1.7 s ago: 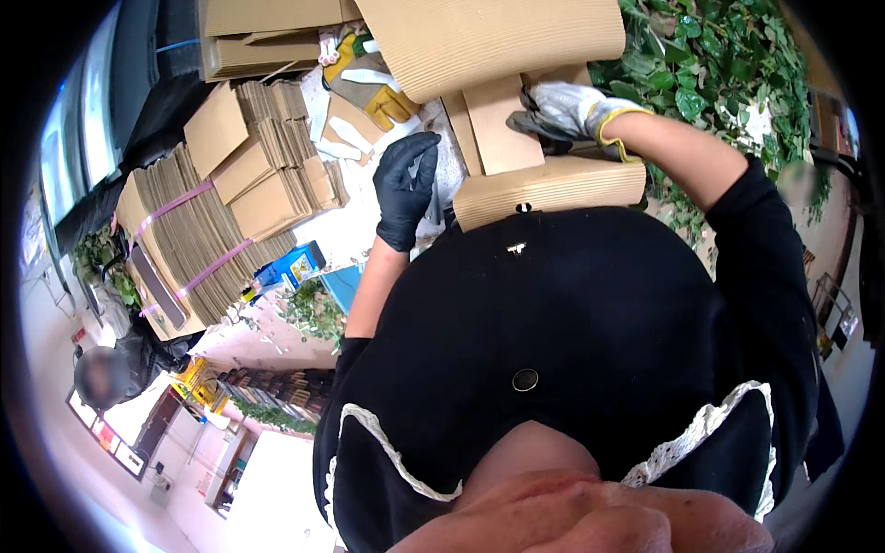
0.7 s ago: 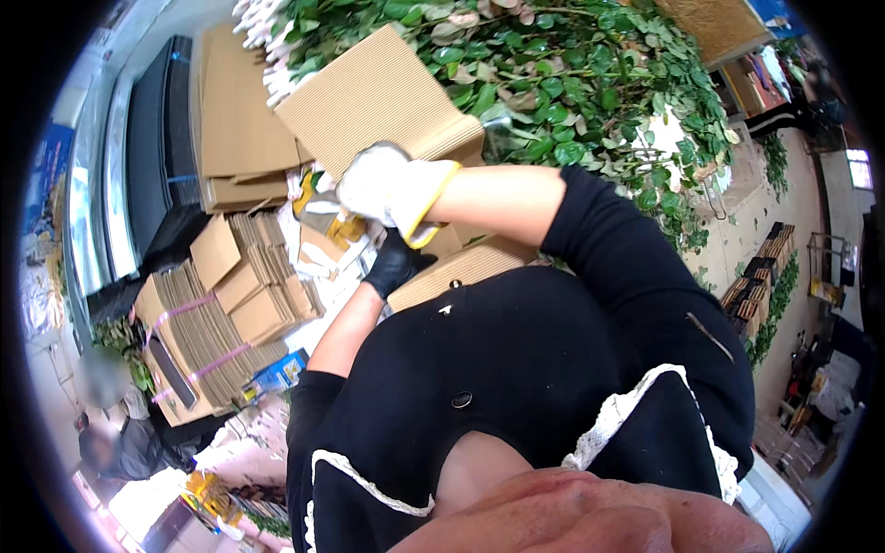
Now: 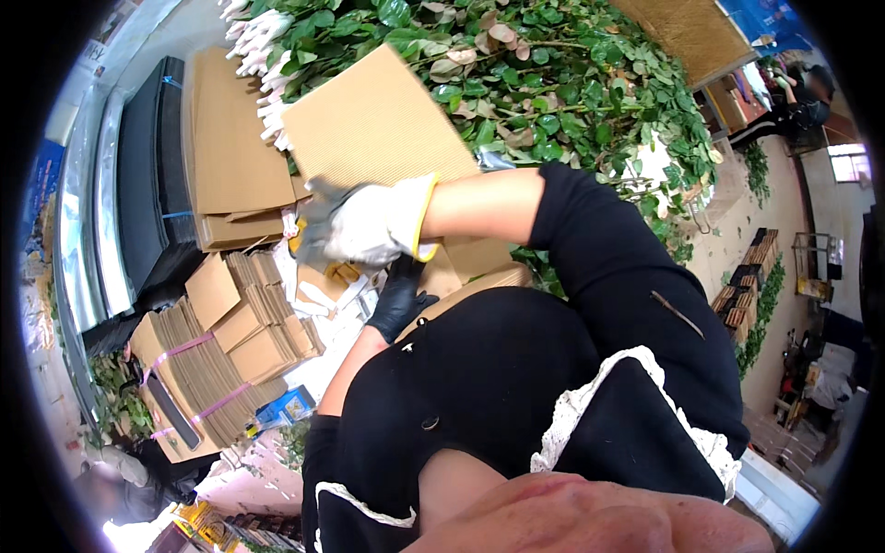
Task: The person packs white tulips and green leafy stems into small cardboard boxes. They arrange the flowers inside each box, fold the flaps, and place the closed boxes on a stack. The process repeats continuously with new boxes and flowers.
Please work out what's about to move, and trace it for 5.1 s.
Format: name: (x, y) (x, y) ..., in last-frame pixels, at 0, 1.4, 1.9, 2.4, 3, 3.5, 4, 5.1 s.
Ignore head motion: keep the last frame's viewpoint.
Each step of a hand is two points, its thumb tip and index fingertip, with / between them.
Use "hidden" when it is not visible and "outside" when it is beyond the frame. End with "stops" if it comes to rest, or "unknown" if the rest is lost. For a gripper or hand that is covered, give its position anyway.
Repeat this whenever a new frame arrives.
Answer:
bunch of leafy roses: hidden (360, 38) (374, 8) (391, 18) (433, 82) (390, 125) stops
leafy rose with white bud sleeve: hidden hidden hidden hidden hidden (412, 77) (384, 73) (482, 266)
left hand: (433, 299)/(424, 251) (421, 227)/(420, 183) (419, 226)/(418, 184) (417, 218)/(413, 184) (380, 132)/(373, 88) (355, 145)/(367, 114) (347, 156)/(351, 125) (432, 301)/(437, 281)
right hand: (345, 261)/(310, 267) (463, 50)/(433, 25) outside outside (507, 57)/(506, 55) (488, 67)/(477, 47) (474, 27)/(461, 16) (392, 2)/outside

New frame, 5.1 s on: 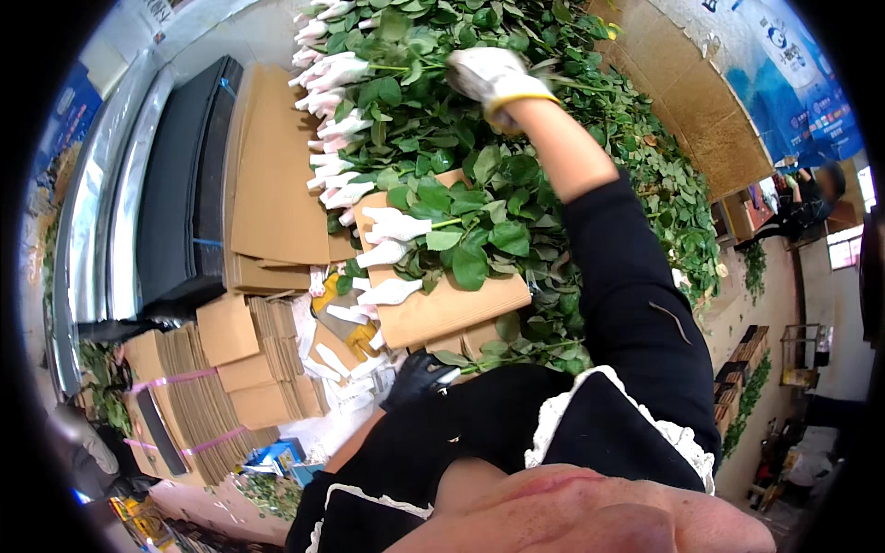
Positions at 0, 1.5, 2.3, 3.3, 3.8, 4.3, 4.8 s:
bunch of leafy roses: (477, 228) (477, 228) (477, 228) (477, 228) (477, 228) (463, 255) (469, 231)
leafy rose with white bud sleeve: (498, 359) (490, 361) (479, 363) (488, 354) (478, 357) (484, 368) (471, 364)
leafy rose with white bud sleeve: (408, 69) (475, 70) (485, 339) (489, 335) (483, 338) (490, 355) (483, 349)
leafy rose with white bud sleeve: hidden hidden (417, 137) (391, 92) (483, 324) (492, 338) (492, 338)
left hand: (443, 383)/(453, 365) (437, 391)/(446, 361) (434, 382)/(433, 366) (431, 360)/(436, 341) (434, 370)/(441, 337) (435, 377)/(436, 340) (416, 373)/(426, 342)
right hand: (478, 83)/(475, 73) (633, 58)/(624, 39) (507, 126)/(504, 117) (586, 80)/(572, 56) (565, 318)/(550, 298) (537, 259)/(528, 233) (532, 174)/(529, 164)

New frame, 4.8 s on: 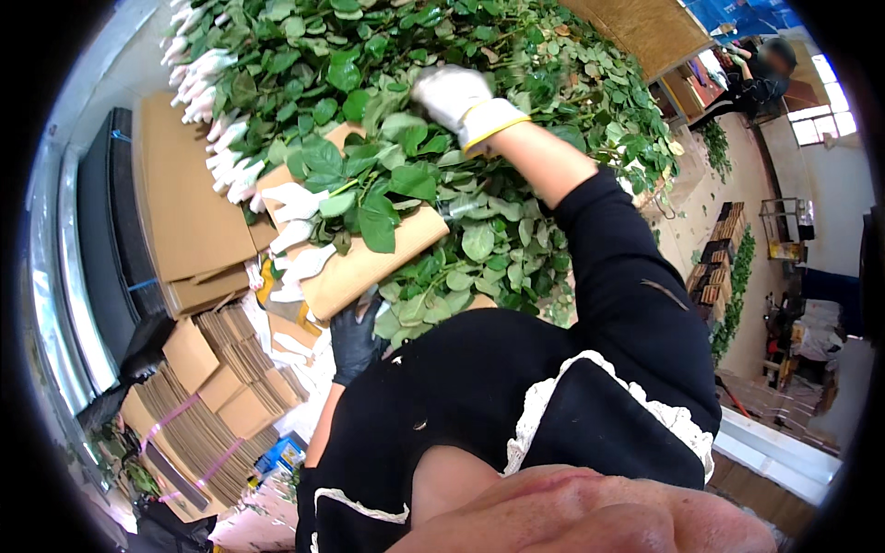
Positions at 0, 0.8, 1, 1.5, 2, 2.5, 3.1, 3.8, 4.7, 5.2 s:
leafy rose with white bud sleeve: (429, 307) (429, 291) (418, 298) (425, 302) (418, 291) (392, 300) (425, 299) (425, 292) (439, 291) (435, 296)
leafy rose with white bud sleeve: (436, 288) (429, 271) (419, 280) (425, 284) (418, 273) (393, 282) (423, 282) (421, 277) (429, 280) (423, 286)
leafy rose with white bud sleeve: (436, 272) (436, 272) (436, 272) (436, 272) (436, 272) (436, 272) (436, 272) (436, 272) (415, 286) (405, 288)
leafy rose with white bud sleeve: hidden hidden hidden hidden hidden hidden (328, 103) (433, 247) (466, 230) (411, 242)
left hand: (378, 332)/(376, 298) (384, 324)/(376, 290) (379, 329)/(376, 291) (388, 329)/(378, 289) (381, 315)/(372, 285) (376, 317)/(363, 287) (392, 318)/(381, 287) (388, 316)/(379, 283) (397, 320)/(377, 288) (403, 317)/(386, 286)
right hand: (431, 96)/(426, 88) (439, 32)/(430, 16) (405, 78)/(400, 61) outside (387, 120)/(383, 110) (344, 147)/(340, 125) (377, 106)/(369, 100) (484, 247)/(480, 244) (504, 247)/(486, 220) (454, 234)/(435, 232)

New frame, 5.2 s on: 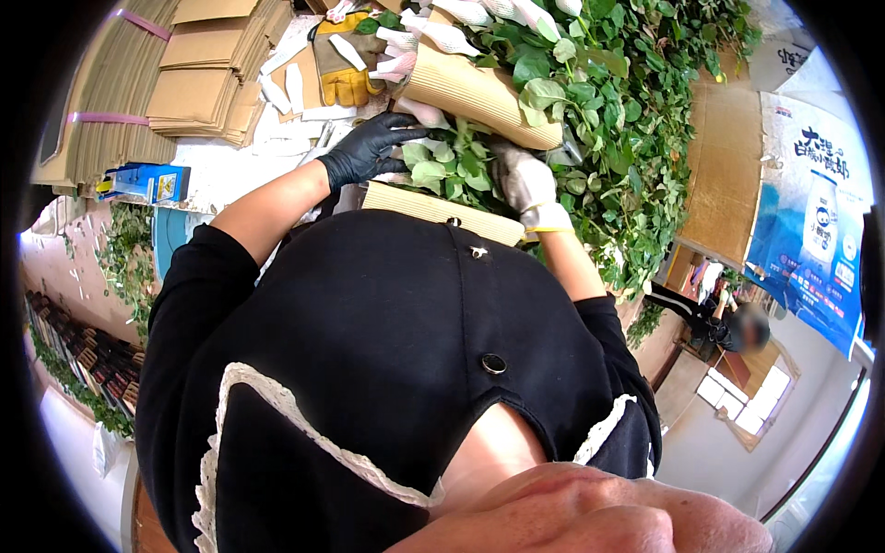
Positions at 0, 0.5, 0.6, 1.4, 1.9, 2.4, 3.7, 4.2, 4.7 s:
leafy rose with white bud sleeve: (449, 182) (440, 178) (438, 178) (418, 175) (425, 178) (416, 176) (422, 179) (424, 184) (426, 187)
leafy rose with white bud sleeve: (449, 166) (442, 161) (440, 160) (426, 153) (431, 156) (422, 159) (432, 161) (433, 167) (436, 168)
leafy rose with white bud sleeve: (454, 149) (447, 148) hidden hidden hidden (430, 144) (440, 145) (442, 148) (445, 150)
leafy rose with white bud sleeve: (470, 131) (454, 132) (453, 132) (442, 129) (447, 133) (441, 127) (454, 133) stops
left hand: (403, 170)/(427, 134) (398, 167)/(418, 140) (407, 163)/(422, 136) (405, 171)/(426, 137) (413, 130)/(408, 126) (327, 152)/(330, 124) (384, 175)/(404, 153) (393, 179)/(415, 158) (397, 190)/(418, 161)
right hand: (505, 162)/(492, 146) (502, 180)/(489, 147) (439, 180)/(406, 159) (434, 164)/(426, 127) (434, 178)/(434, 134) (434, 180)/(432, 129) (454, 188)/(427, 174) (444, 193)/(447, 191) (441, 196)/(445, 196)

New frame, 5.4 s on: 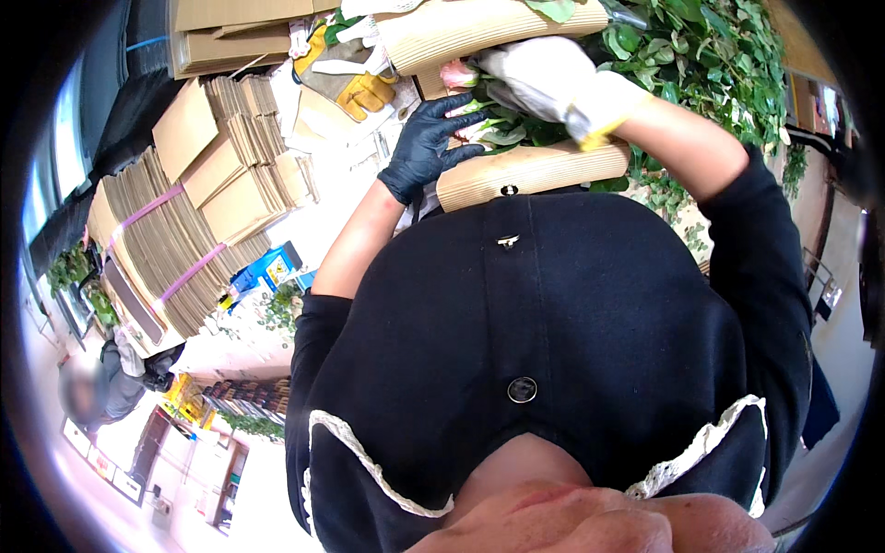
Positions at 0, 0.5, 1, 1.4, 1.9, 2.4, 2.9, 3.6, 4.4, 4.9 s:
corrugated cardboard wrapping sheet: (484, 30) (484, 30) (484, 30) (484, 30) (484, 30) (484, 30) (484, 30) (484, 30) outside (567, 190)
leafy rose with white bud sleeve: (505, 135) (508, 136) (536, 131) (533, 133) (531, 133) (529, 134) (525, 130) (525, 130) (525, 130) hidden
leafy rose with white bud sleeve: (505, 119) (520, 115) (534, 111) hidden hidden hidden (518, 109) (518, 109) (518, 109) hidden
leafy rose with white bud sleeve: (498, 101) (515, 96) (532, 92) hidden hidden hidden (511, 89) (511, 89) (511, 89) hidden
leafy rose with white bud sleeve: (491, 76) (489, 87) (530, 76) hidden hidden hidden (498, 58) (498, 58) (498, 58) hidden
leafy rose with white bud sleeve: hidden hidden outside (512, 77) (545, 94) (523, 85) (505, 73) (505, 73) (505, 73) hidden
left hand: (480, 153)/(484, 112) (471, 126)/(478, 105) (472, 110)/(469, 76) (482, 106)/(475, 77) (473, 105)/(479, 81) (463, 105)/(486, 73) (422, 134)/(415, 119) (452, 112)/(446, 85) (475, 129)/(475, 89) (467, 117)/(461, 93)

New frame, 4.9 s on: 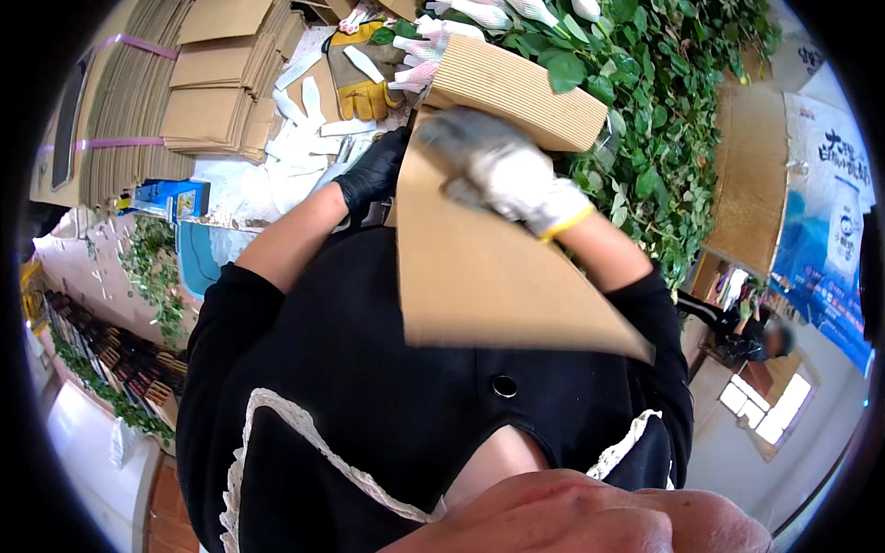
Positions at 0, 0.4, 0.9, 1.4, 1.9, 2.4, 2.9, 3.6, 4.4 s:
corrugated cardboard wrapping sheet: (484, 263) (498, 214) (419, 200) (463, 196) (470, 217) (505, 203) stops
small cardboard strip: hidden hidden hidden hidden (457, 157) (448, 171) (443, 144) (450, 144) (450, 144)
left hand: (424, 170)/(432, 148) (397, 190)/(408, 185) (402, 209)/(415, 190) (397, 206)/(414, 192) (388, 200)/(407, 192) (435, 193)/(479, 160) (399, 179)/(440, 150) (407, 170)/(418, 166) (405, 166)/(415, 161)
right hand: (448, 176)/(431, 136) (439, 183)/(424, 151) (423, 207)/(394, 168) (243, 137)/(208, 107) (470, 168)/(485, 177) (464, 177)/(472, 185) (481, 187)/(471, 170) (594, 119)/(592, 115) (632, 80)/(636, 69)

